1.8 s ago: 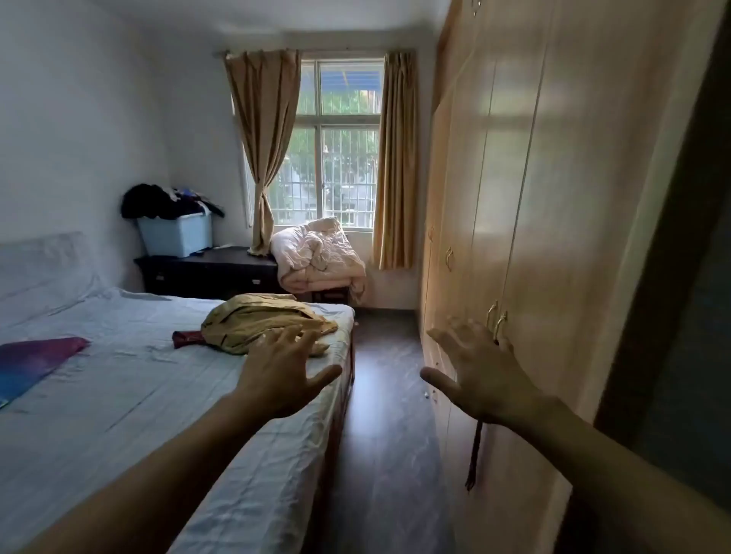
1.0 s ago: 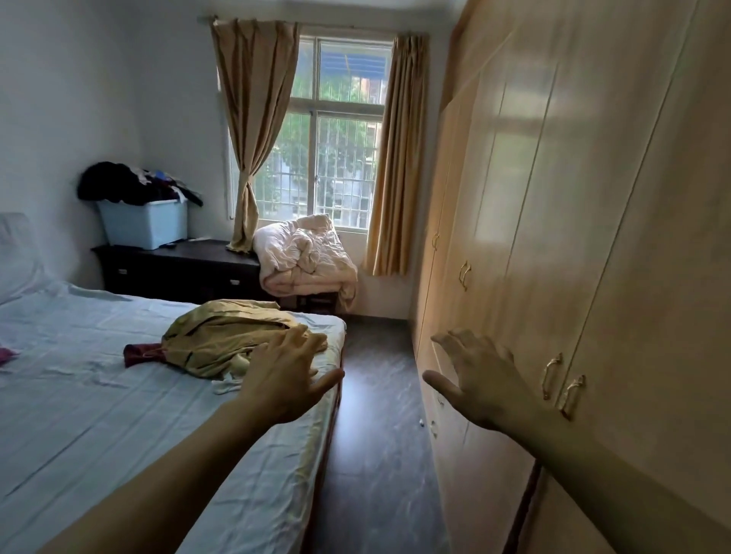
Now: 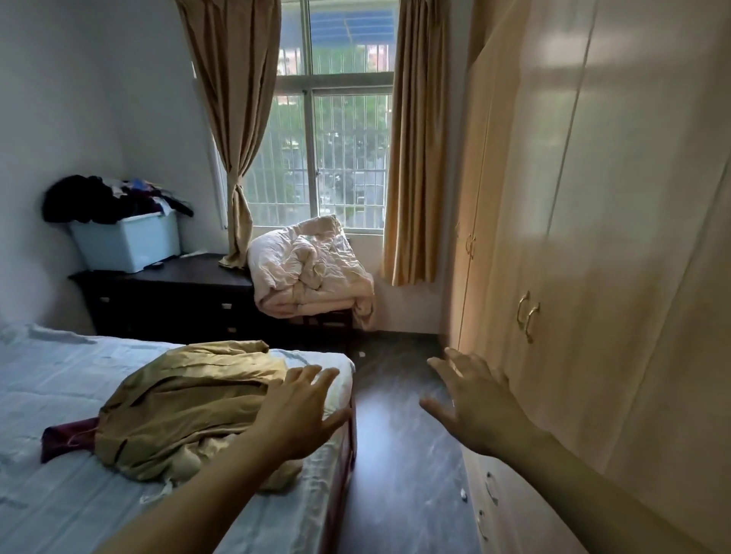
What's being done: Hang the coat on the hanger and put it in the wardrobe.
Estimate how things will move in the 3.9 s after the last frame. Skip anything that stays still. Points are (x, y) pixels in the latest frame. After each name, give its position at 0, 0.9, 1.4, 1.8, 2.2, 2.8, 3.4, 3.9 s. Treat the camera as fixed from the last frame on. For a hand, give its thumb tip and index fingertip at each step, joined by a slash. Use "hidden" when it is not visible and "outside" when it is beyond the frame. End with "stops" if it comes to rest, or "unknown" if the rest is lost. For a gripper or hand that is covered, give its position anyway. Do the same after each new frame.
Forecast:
left hand: (350, 405)/(337, 363) (346, 303)/(336, 294) (353, 275)/(342, 268) (342, 262)/(331, 258) (325, 250)/(316, 245) (306, 247)/(295, 246) (254, 261)/(243, 264) (225, 271)/(220, 277)
right hand: (419, 394)/(429, 354) (378, 286)/(381, 274) (376, 262)/(376, 254) (361, 254)/(359, 247) (343, 241)/(339, 236) (318, 237)/(310, 236) (262, 247)/(251, 245) (224, 259)/(210, 260)

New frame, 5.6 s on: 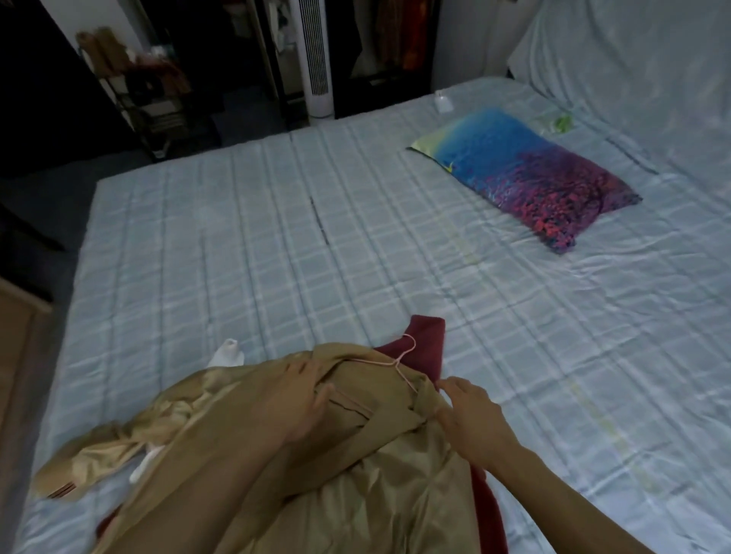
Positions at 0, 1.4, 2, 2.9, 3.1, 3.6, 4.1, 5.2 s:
khaki coat with pink hanger: (320, 463) (334, 418) (250, 439) hidden hidden hidden hidden hidden
left hand: (330, 381)/(320, 358) (311, 329)/(315, 326) (83, 267)/(106, 248) unknown
right hand: (441, 404)/(437, 394) (419, 376)/(414, 362) (410, 297)/(405, 261) unknown

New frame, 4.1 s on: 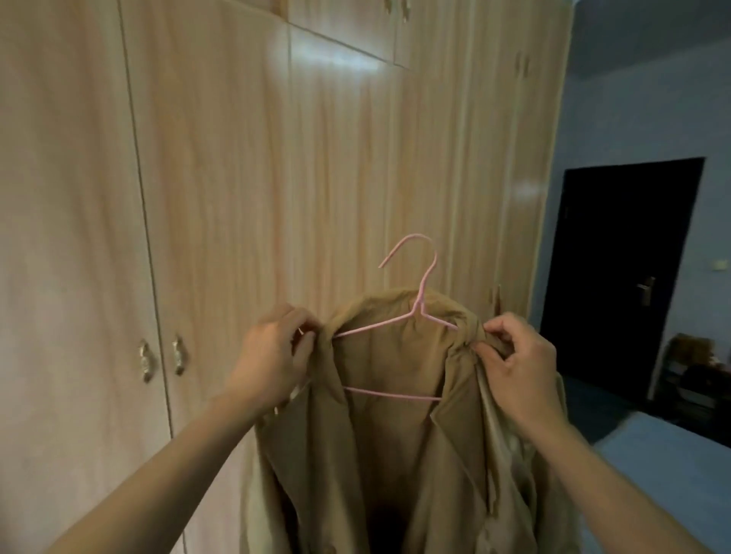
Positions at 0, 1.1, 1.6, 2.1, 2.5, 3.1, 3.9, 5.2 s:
khaki coat with pink hanger: (400, 445) (183, 376) (134, 393) (66, 414) (58, 414) (78, 409) (110, 404) (112, 404)
left hand: (311, 337)/(320, 333) (224, 309)/(224, 313) (169, 334)/(165, 341) (41, 348)/(47, 345) outside outside (44, 341)/(41, 334) (24, 350)/(27, 337)
right hand: (476, 346)/(482, 340) (224, 319)/(225, 312) (165, 348)/(161, 329) (120, 340)/(112, 331) (110, 335)/(109, 321) (139, 326)/(136, 326) (167, 326)/(165, 330) (216, 343)/(215, 336)

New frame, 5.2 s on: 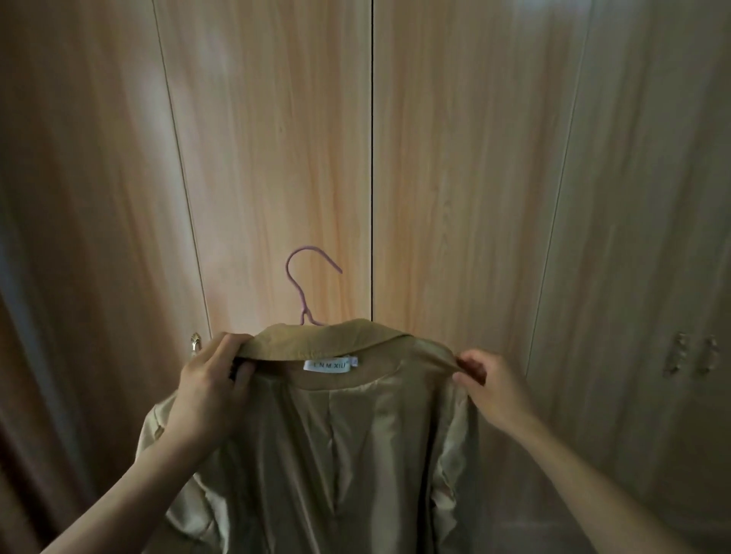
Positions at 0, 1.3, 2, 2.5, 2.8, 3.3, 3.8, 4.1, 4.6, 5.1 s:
khaki coat with pink hanger: (326, 451) (328, 463) (343, 495) (399, 445) (415, 422) (411, 413) (412, 424) (410, 445) (393, 495) outside
wooden wardrobe door with brass handle: (280, 211) (280, 211) (280, 211) (280, 211) (280, 211) (294, 232) (290, 246) (287, 244) (256, 247) (157, 235)
left hand: (248, 361)/(252, 344) (257, 366)/(266, 357) (288, 402)/(292, 392) (346, 354)/(346, 343) (365, 350)/(363, 340) (365, 352)/(363, 345) (378, 354)/(347, 337) (364, 364)/(312, 339) (331, 405)/(292, 361) (196, 481)/(163, 404)
right hand: (447, 377)/(448, 370) (376, 351)/(375, 350) (399, 393)/(405, 399) (436, 383)/(443, 388) (442, 374)/(448, 372) (443, 362)/(446, 364) (438, 382)/(441, 380) (434, 395)/(436, 394) (415, 424)/(417, 423) (309, 458)/(314, 456)

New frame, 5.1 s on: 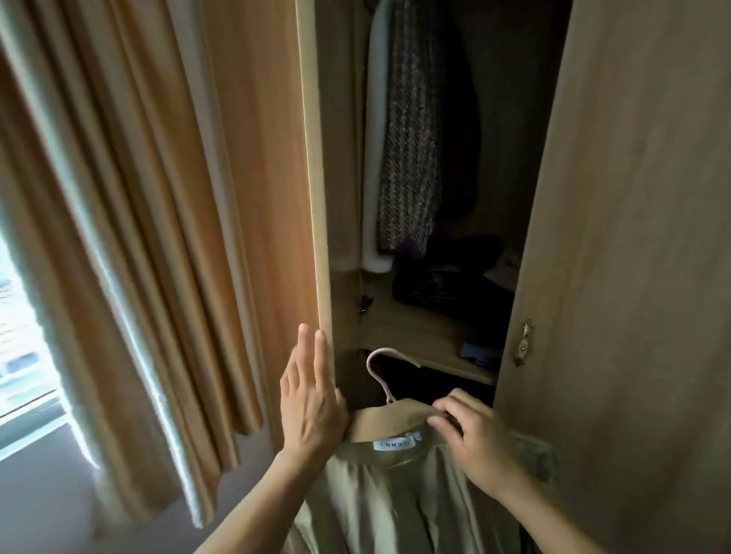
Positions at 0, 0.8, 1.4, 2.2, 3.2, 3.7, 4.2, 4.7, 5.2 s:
khaki coat with pink hanger: (394, 491) (291, 491) (344, 489) (475, 402) (440, 345) (446, 363) (472, 396) (550, 450) outside
wooden wardrobe door with brass handle: (326, 188) (295, 186) (302, 204) stops
wooden wardrobe door with brass handle: (640, 228) (640, 228) (640, 228) (640, 228) (681, 196) (685, 194) outside outside outside
left hand: (332, 401)/(316, 332) (246, 371)/(240, 316) (313, 395)/(322, 396) (437, 336)/(434, 338) (411, 292)/(411, 295) (420, 302)/(420, 303) (455, 326)/(456, 329) (540, 360)/(539, 358) (721, 447)/(708, 441)
right hand: (429, 417)/(434, 417) (346, 402)/(348, 403) (412, 396)/(415, 399) (518, 343)/(524, 344) (508, 297)/(510, 268) (527, 318)/(513, 290) (590, 385)/(573, 344) (699, 461)/(717, 432) outside

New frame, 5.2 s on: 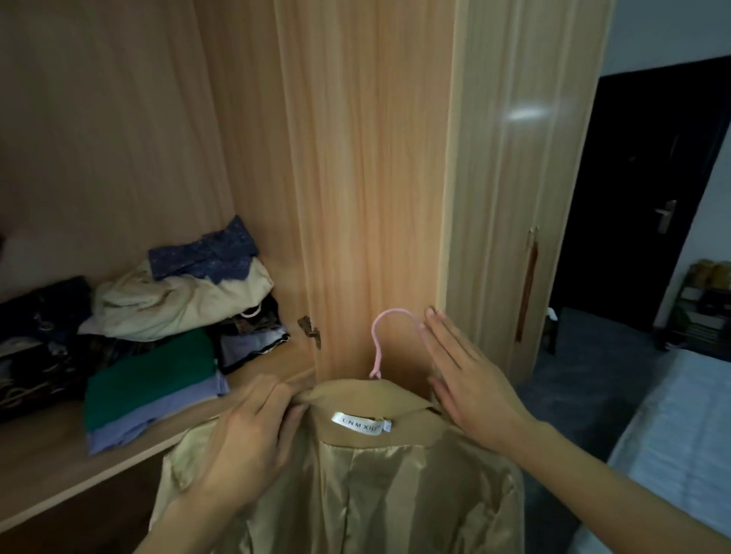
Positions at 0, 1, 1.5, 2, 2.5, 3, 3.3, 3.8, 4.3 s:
khaki coat with pink hanger: (354, 480) (341, 472) (160, 461) outside (19, 279) (3, 206) outside outside outside
left hand: (302, 400)/(296, 399) (262, 386)/(250, 385) (34, 373)/(29, 370) outside outside outside outside outside outside
right hand: (429, 378)/(425, 322) (390, 361)/(394, 358) (239, 329)/(240, 322) (89, 251)/(86, 245) (96, 178)/(86, 166) (59, 114)/(50, 104) (11, 72)/(1, 62) outside outside

